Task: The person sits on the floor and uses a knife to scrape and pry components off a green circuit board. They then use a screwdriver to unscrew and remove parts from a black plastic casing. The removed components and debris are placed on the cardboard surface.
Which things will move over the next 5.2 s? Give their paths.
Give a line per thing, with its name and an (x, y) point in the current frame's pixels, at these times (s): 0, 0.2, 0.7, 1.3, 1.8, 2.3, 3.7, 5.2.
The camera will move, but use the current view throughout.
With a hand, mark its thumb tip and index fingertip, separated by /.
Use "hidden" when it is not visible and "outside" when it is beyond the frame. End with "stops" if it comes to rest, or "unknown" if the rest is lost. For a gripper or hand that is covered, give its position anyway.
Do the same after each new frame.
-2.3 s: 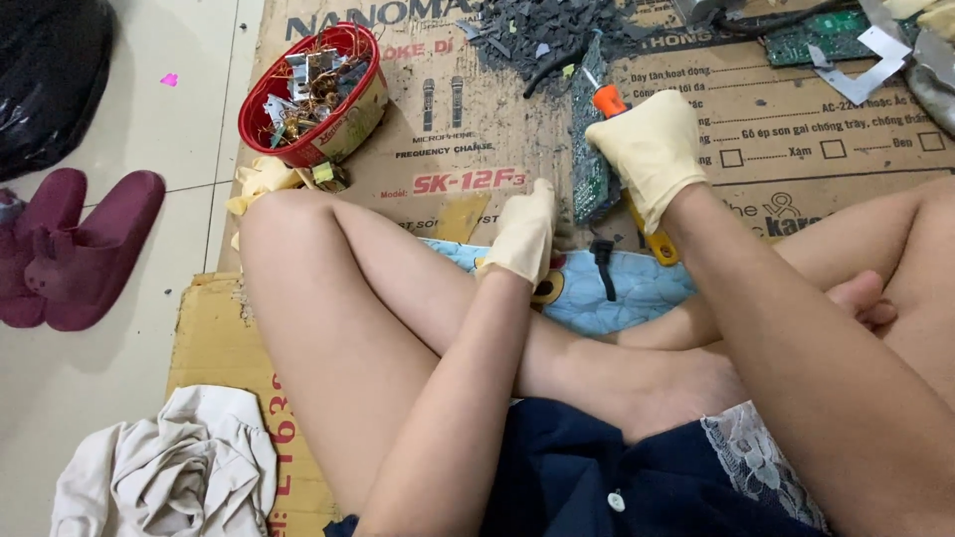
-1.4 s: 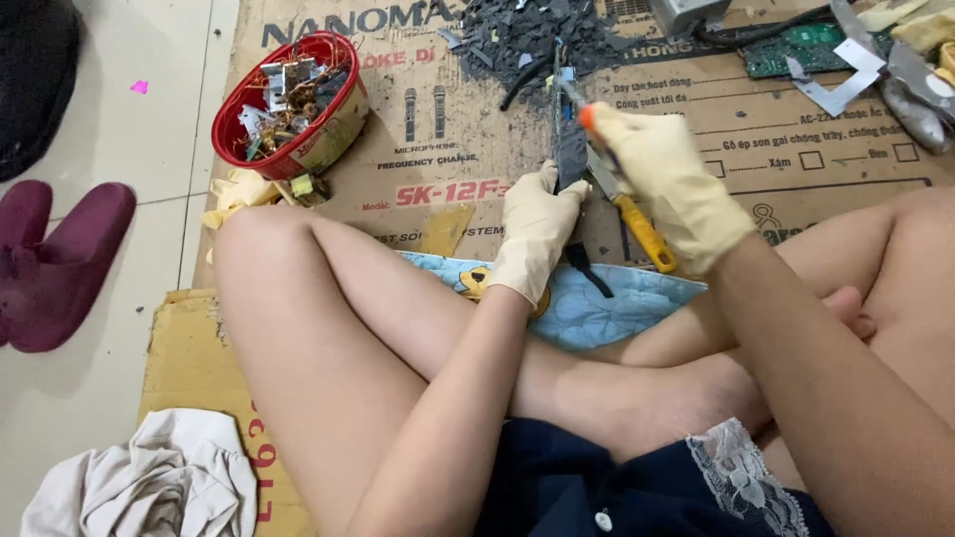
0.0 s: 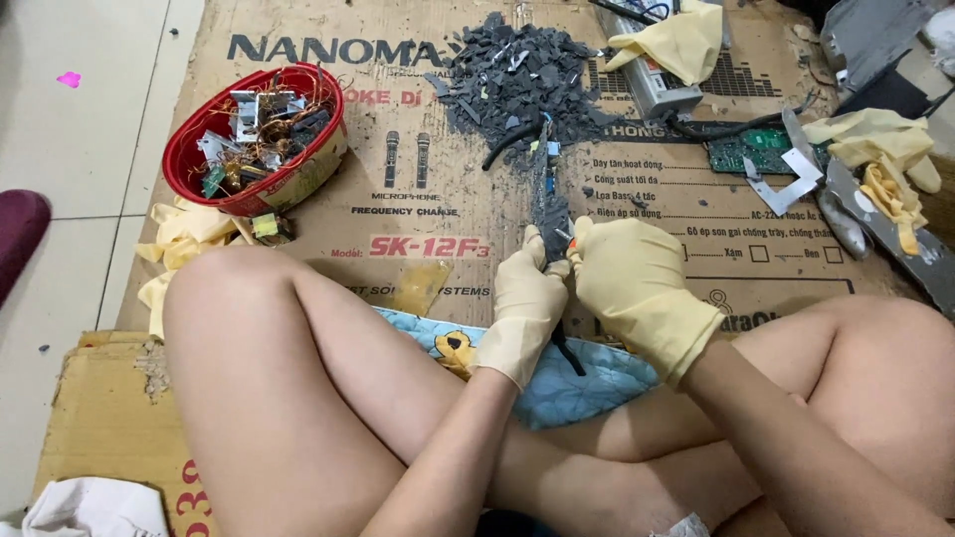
orange and blue screwdriver: (575, 248) (573, 250) (575, 254) (613, 242) (593, 261) (580, 252) hidden hidden
right hand: (574, 235)/(592, 264) (565, 246)/(579, 254) (574, 265)/(570, 222) (596, 235)/(586, 209) (594, 259)/(596, 232) (579, 260)/(577, 237) (586, 245)/(558, 206) (582, 245)/(563, 201)

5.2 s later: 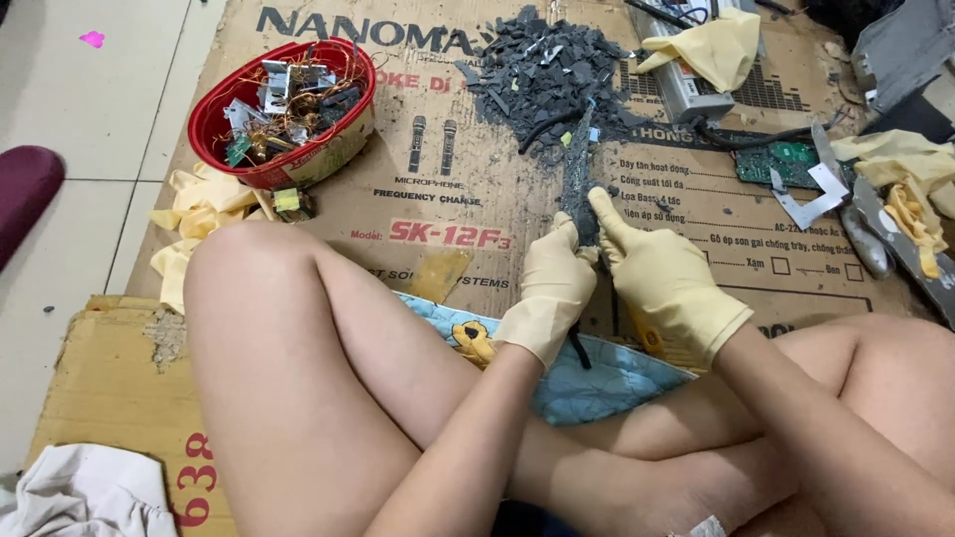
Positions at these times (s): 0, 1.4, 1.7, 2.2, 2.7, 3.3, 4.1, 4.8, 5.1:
left hand: (587, 248)/(575, 222) (584, 246)/(574, 221) (581, 246)/(569, 221) (582, 251)/(570, 226) (584, 251)/(562, 221) (585, 242)/(564, 216) (584, 239)/(567, 216) (575, 244)/(553, 222) (580, 243)/(561, 230)
right hand: (610, 241)/(593, 196) (619, 233)/(613, 238) (619, 232)/(612, 246) (613, 236)/(620, 242) (614, 239)/(621, 246) (619, 236)/(610, 235) (613, 248)/(612, 255) (606, 236)/(605, 257) (605, 243)/(603, 264)

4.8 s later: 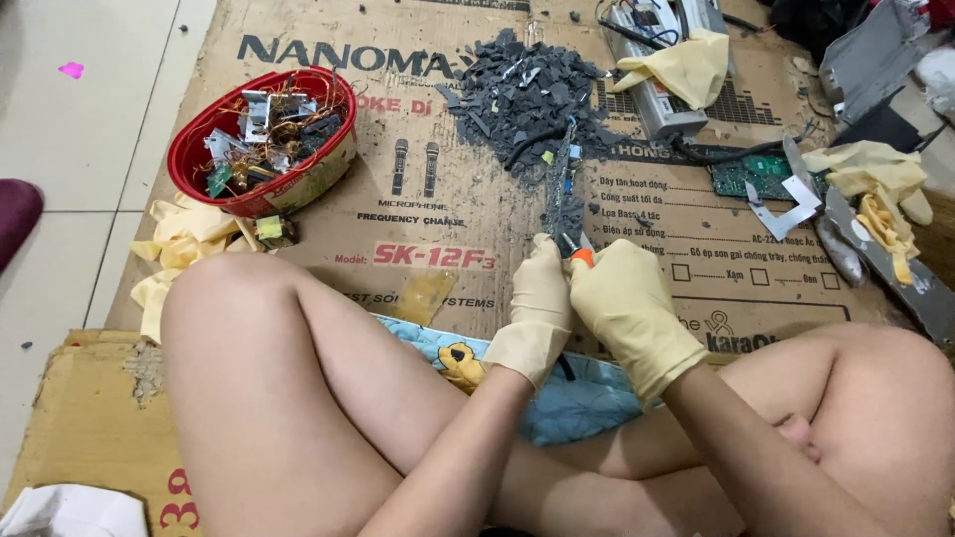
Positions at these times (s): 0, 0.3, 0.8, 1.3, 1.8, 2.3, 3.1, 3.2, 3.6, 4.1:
orange and blue screwdriver: (582, 258) (585, 262) (581, 260) (580, 254) (599, 253) (621, 252) (631, 244) (628, 247) (637, 233) (623, 231)
left hand: (559, 263)/(537, 241) (563, 262)/(544, 248) (563, 258)/(542, 244) (563, 254)/(545, 243) (572, 253)/(550, 235) (564, 250)/(551, 231) (582, 231)/(558, 208) (565, 225)/(550, 204) (568, 232)/(552, 220) (573, 238)/(567, 232)
right hand: (586, 258)/(587, 278) (585, 265)/(585, 284) (576, 266)/(573, 279) (589, 257)/(594, 273) (603, 253)/(602, 252) (626, 255)/(627, 253) (635, 244)/(632, 240) (634, 250)/(630, 243) (642, 239)/(636, 232) (626, 233)/(624, 245)

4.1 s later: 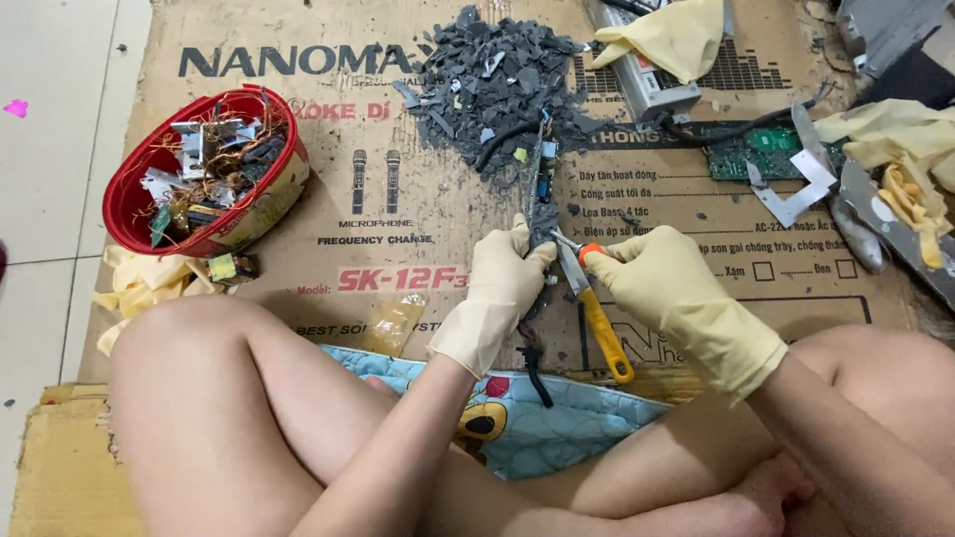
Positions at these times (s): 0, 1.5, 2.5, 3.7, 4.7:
orange and blue screwdriver: (591, 254) (567, 243) (572, 260) (568, 255) (573, 242)
right hand: (593, 258)/(595, 268) (558, 252)/(566, 252) (569, 263)/(567, 285) (572, 253)/(574, 280) (567, 242)/(582, 265)

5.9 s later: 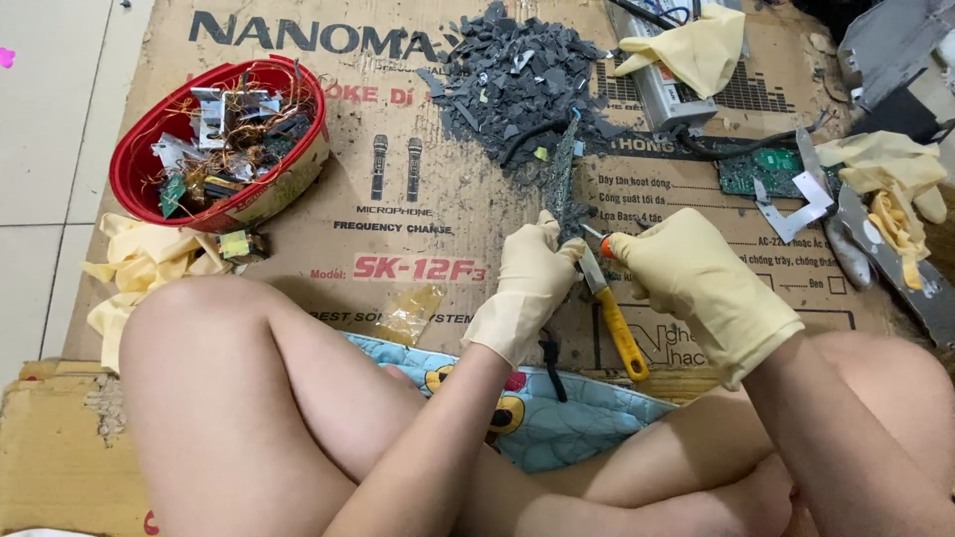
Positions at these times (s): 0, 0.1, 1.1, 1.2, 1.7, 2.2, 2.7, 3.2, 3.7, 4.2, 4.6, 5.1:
long circuit board with gray coating and black wires: (563, 209) (564, 208) (563, 207) (562, 209) (562, 205) (562, 207) (564, 216) (551, 226) (548, 255) (556, 271) (546, 263) (590, 242)
orange and blue screwdriver: (609, 246) (612, 248) (609, 249) (607, 246) (612, 248) (612, 250) (616, 249) (656, 257) (626, 298) (624, 310) (679, 310) (684, 281)
left hand: (579, 243)/(557, 229) (581, 244)/(558, 231) (577, 239)/(560, 229) (575, 243)/(559, 232) (578, 245)/(561, 254) (576, 242)/(559, 245) (572, 242)/(556, 242) (575, 233)/(545, 238) (551, 243)/(539, 250) (566, 269)/(529, 273) (565, 297)/(519, 281) (612, 268)/(568, 268)
right hand: (616, 245)/(613, 274) (615, 246)/(613, 271) (619, 243)/(622, 276) (615, 243)/(620, 275) (615, 248)/(613, 276) (604, 253)/(603, 259) (624, 246)/(619, 276) (662, 263)/(652, 293) (632, 298)/(619, 328) (638, 317)/(620, 325) (610, 331)/(633, 310) (621, 319)/(624, 310)

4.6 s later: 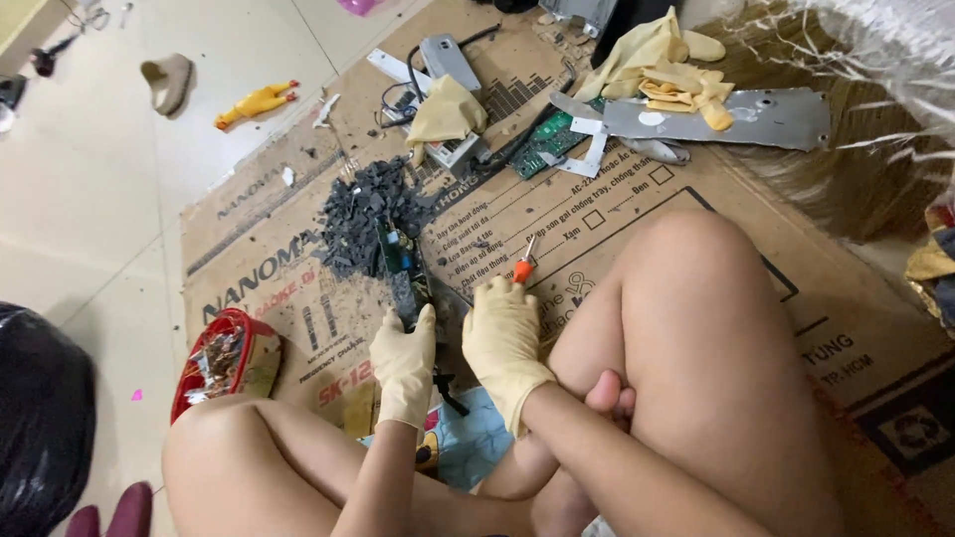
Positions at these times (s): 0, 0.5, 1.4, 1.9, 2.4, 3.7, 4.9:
long circuit board with gray coating and black wires: (407, 291) (411, 260) (420, 237) (439, 244) (449, 274) (458, 266) (451, 277)
orange and blue screwdriver: (522, 272) (530, 247) stops
yellow-handled knife: (469, 306) (475, 294) (497, 268) (513, 252) (480, 261) (462, 304) (542, 251)
left hand: (429, 309)/(401, 315) (433, 271)/(416, 287) (444, 249)/(421, 265) (452, 272)/(429, 274) (456, 302)/(429, 281) (448, 314)/(435, 314) (452, 319)/(433, 316)
right hand: (470, 317)/(485, 292) (489, 303)/(493, 294) (496, 272)/(498, 277) (512, 256)/(513, 261) (475, 266)/(480, 264) (446, 313)/(470, 298) (471, 261)/(489, 276)

